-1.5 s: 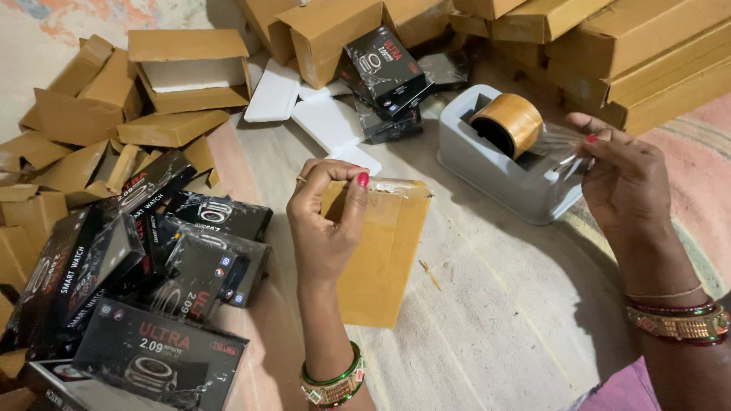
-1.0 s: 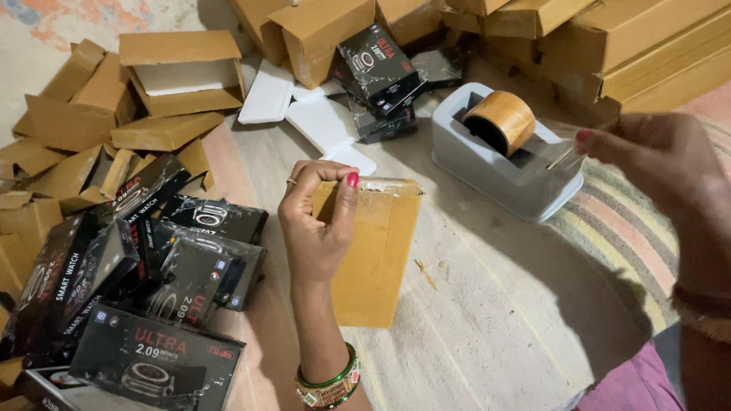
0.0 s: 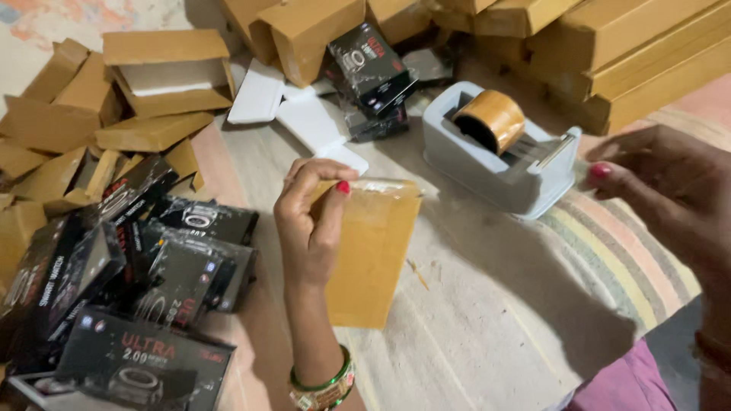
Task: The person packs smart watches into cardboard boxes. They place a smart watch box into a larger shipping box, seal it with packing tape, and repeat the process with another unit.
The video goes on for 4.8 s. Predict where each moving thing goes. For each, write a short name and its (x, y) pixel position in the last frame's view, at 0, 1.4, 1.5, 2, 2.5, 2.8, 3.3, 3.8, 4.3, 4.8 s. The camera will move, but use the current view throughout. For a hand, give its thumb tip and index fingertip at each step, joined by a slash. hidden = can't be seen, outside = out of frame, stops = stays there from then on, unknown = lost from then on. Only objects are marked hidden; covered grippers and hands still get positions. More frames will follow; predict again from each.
flat brown cardboard shipping box: (365, 253) (339, 252) (337, 254) (346, 251) (363, 264) (355, 268) (358, 266) (376, 253) (376, 258) (367, 263)
strip of clear packing tape: (585, 174) (319, 177) (319, 179) (341, 181) (384, 206) (382, 205) (378, 204) hidden hidden hidden
left hand: (341, 186)/(349, 179) (301, 166)/(302, 156) (299, 168)/(304, 156) (333, 171)/(333, 178) (348, 232)/(321, 208) (333, 289)/(300, 262) (330, 283)/(294, 276) (224, 229)/(239, 218) (305, 218)/(301, 229) (281, 225)/(289, 221)
right hand: (608, 169)/(603, 162) (344, 198)/(326, 178) (339, 198)/(314, 177) (353, 193)/(345, 176) (388, 197)/(389, 186) (360, 223)/(351, 174) (380, 221)/(395, 185) (440, 128)/(421, 148) (381, 214)/(389, 174) (355, 234)/(359, 179)

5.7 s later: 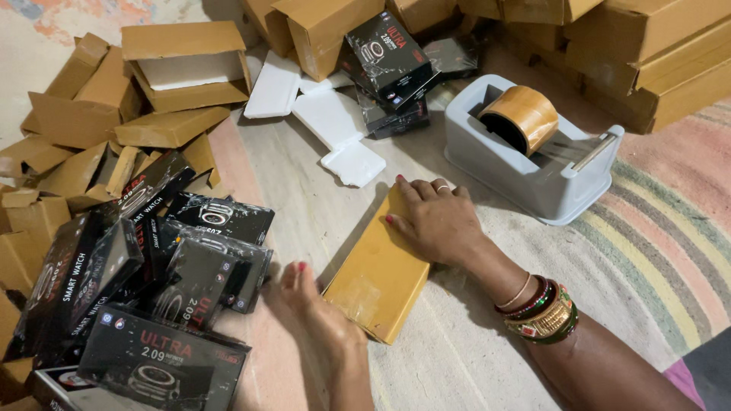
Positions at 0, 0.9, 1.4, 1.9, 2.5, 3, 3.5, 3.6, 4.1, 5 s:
flat brown cardboard shipping box: (380, 265) (378, 230) (339, 195) (338, 192) (362, 188) (466, 111) outside outside hidden hidden
strip of clear packing tape: hidden hidden (371, 146) (359, 152) (402, 142) hidden hidden hidden hidden hidden
small white foam piece: (353, 163) (353, 163) (353, 163) (353, 163) (353, 163) (353, 163) (353, 163) (353, 163) (343, 163) (329, 146)
left hand: (303, 267)/(295, 262) (323, 226)/(306, 226) (240, 236)/(261, 220) (299, 218)/(277, 214) (279, 228)/(285, 217) (319, 220)/(329, 209) (331, 220)/(334, 210) (333, 220)/(335, 211) stops
right hand: (389, 218)/(405, 176) (405, 194)/(431, 156) (464, 123)/(431, 125) (322, 272)/(302, 231) (391, 158)/(401, 138) unknown

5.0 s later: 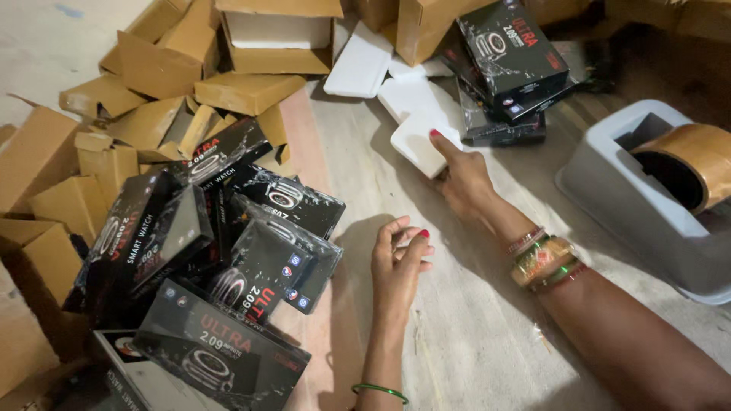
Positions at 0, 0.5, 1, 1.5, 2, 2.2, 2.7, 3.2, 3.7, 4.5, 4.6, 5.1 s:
small white foam piece: (423, 144) (359, 152) (314, 163) stops
large white foam sheet: (413, 103) (352, 92) (357, 81) stops
black Ultra watch box lid: (512, 48) (512, 48) (519, 67) (485, 91) (427, 218) (436, 224) (437, 222) (426, 217) (483, 158) (482, 178) stops
white watch box tray: hidden hidden hidden hidden hidden hidden (445, 254) (425, 246) (416, 234) (439, 225) (437, 228) (386, 263)
long black ribbed watch strap: hidden hidden hidden hidden hidden hidden hidden hidden (407, 237) (424, 229) (426, 228) (438, 223)
white charging cable: hidden hidden hidden hidden hidden hidden hidden hidden (428, 209) (421, 214) (420, 215) (415, 219)
black Ultra smart watch box: hidden hidden hidden (529, 69) (487, 76) stops
left hand: (423, 237)/(409, 221) (426, 238)/(412, 222) (426, 235)/(409, 220) (421, 233)/(412, 219) (415, 231)/(420, 216) (407, 237)/(418, 215) (411, 236)/(421, 213) (421, 230)/(425, 219) (413, 244)/(411, 235) (393, 237)/(376, 219) (398, 238)/(376, 221) (375, 235)/(374, 221)
right hand: (438, 135)/(434, 140) (384, 118)/(383, 122) (422, 94)/(435, 64) (465, 151)/(515, 79) (464, 276)/(461, 211) (471, 278)/(459, 219) (477, 267)/(455, 219) (468, 253)/(452, 213) (507, 212)/(515, 157) (490, 219)/(487, 201) (488, 219)/(487, 205) (460, 259)/(452, 241)

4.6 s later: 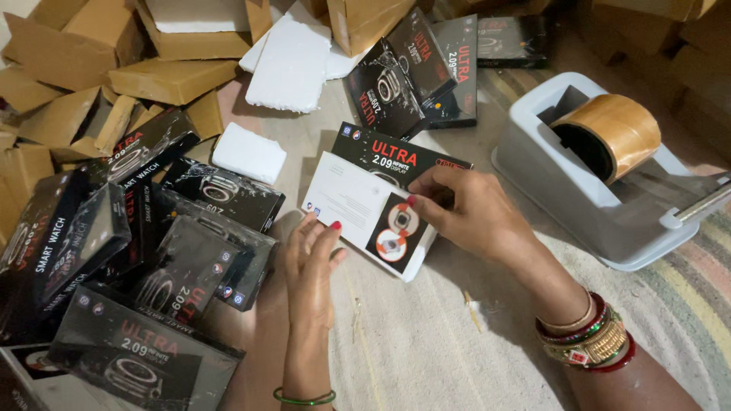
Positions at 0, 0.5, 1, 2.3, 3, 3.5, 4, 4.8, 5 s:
white watch box tray: (369, 215) (320, 254) (333, 263) (323, 254) (323, 254) (323, 260) (341, 260) (359, 259) (339, 259)
smart watch body: hidden hidden (410, 211) (387, 248) (382, 270) (379, 287) (394, 284) (415, 290) (393, 285)
long black ribbed watch strap: (349, 215) (359, 209) (359, 209) (359, 209) (359, 209) (358, 200) (404, 167) (349, 233) (334, 232)
left hand: (330, 228)/(314, 211) (303, 226)/(308, 211) (290, 239)/(317, 199) (258, 232)/(278, 199) (258, 229)/(278, 203) (263, 226)/(288, 204) (280, 222)/(298, 205) (284, 219)/(317, 200) (262, 221)/(296, 200)
right hand: (414, 202)/(415, 188) (387, 245)/(379, 227) (415, 235)/(405, 194) (403, 247)/(384, 228) (403, 240)/(404, 229) (374, 242)/(359, 211) (421, 188)/(422, 160) (362, 240)/(366, 225) (400, 211)/(397, 198)

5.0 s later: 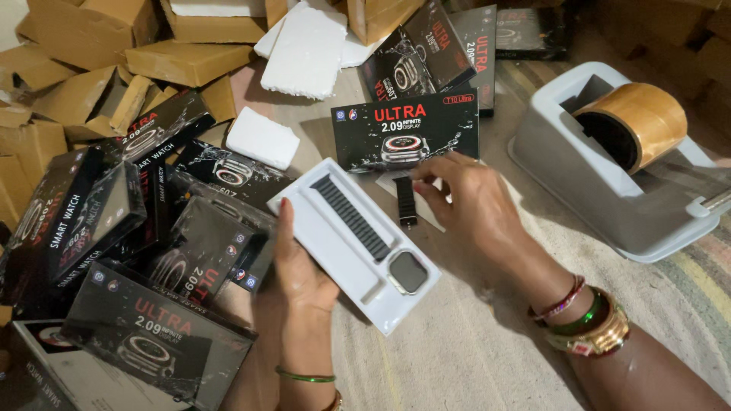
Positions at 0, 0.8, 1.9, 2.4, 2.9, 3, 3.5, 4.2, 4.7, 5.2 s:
black Ultra watch box lid: (405, 130) (405, 130) (437, 66) (489, 88) stops
white watch box tray: (354, 244) (362, 247) (376, 250) (274, 243) (354, 243) (370, 241) (365, 239) (370, 245) (366, 244) (372, 243)
smart watch body: (408, 272) (414, 276) (424, 281) (342, 253) (411, 261) (425, 257) (421, 259) (424, 264) (424, 277) (431, 259)
long black ribbed watch strap: (351, 217) (358, 220) (373, 222) (267, 214) (347, 216) (364, 215) (359, 214) (364, 218) (346, 191) (345, 193)
short black watch strap with buckle: (405, 201) (399, 172) (367, 208) (256, 205) (339, 207) (355, 205) (352, 204) (356, 207) (358, 199) (353, 197)
white charging cable: (344, 187) (344, 187) (344, 187) (344, 187) (389, 161) (372, 156) (356, 249) (358, 252) (337, 240) (358, 250)
white paper leaflet: (419, 202) (419, 202) (419, 202) (419, 202) (419, 202) (419, 202) (419, 202) (391, 177) (357, 237) (391, 246)
left hand: (280, 203)/(312, 185) (289, 204)/(317, 188) (303, 203)/(332, 189) (186, 235)/(219, 205) (275, 215)/(304, 196) (288, 211)/(319, 193) stops
right hand: (418, 196)/(415, 184) (415, 182)/(413, 162) (478, 113)/(482, 116) (400, 198)/(395, 172) (410, 182)/(405, 172) (404, 186)/(398, 180) (394, 210)/(391, 191) (421, 179)/(421, 165) (379, 240)/(387, 221) (481, 134)/(474, 142)

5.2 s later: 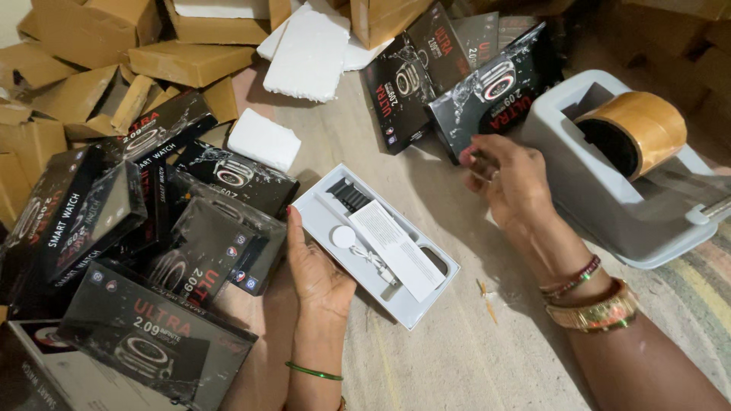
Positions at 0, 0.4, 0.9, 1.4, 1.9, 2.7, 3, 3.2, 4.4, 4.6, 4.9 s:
black Ultra watch box lid: (496, 90) (485, 92) (393, 231) (368, 240) (362, 241) (354, 239) (355, 238) (375, 244) (423, 215) (439, 190) (436, 215)
white watch box tray: (375, 245) (374, 245) (349, 263) (353, 261) hidden hidden hidden hidden hidden hidden hidden
left hand: (287, 211)/(326, 193) (288, 211)/(327, 192) (276, 213)/(318, 191) (281, 213)/(324, 190) (285, 216)/(323, 192) (290, 214)/(329, 190) (332, 210)/(341, 197) (329, 211)/(338, 197) (382, 221)/(387, 218) (373, 215)/(395, 219) (386, 214)/(389, 205)
right hand: (484, 138)/(477, 145) (476, 113)/(477, 125) (432, 226)/(420, 219) (388, 302)/(389, 182) (378, 310)/(375, 194) (397, 308)/(363, 201) (377, 322)/(356, 201) (388, 232)/(392, 195) (420, 184)/(411, 192) (436, 169)/(427, 174) (421, 189)/(415, 191)

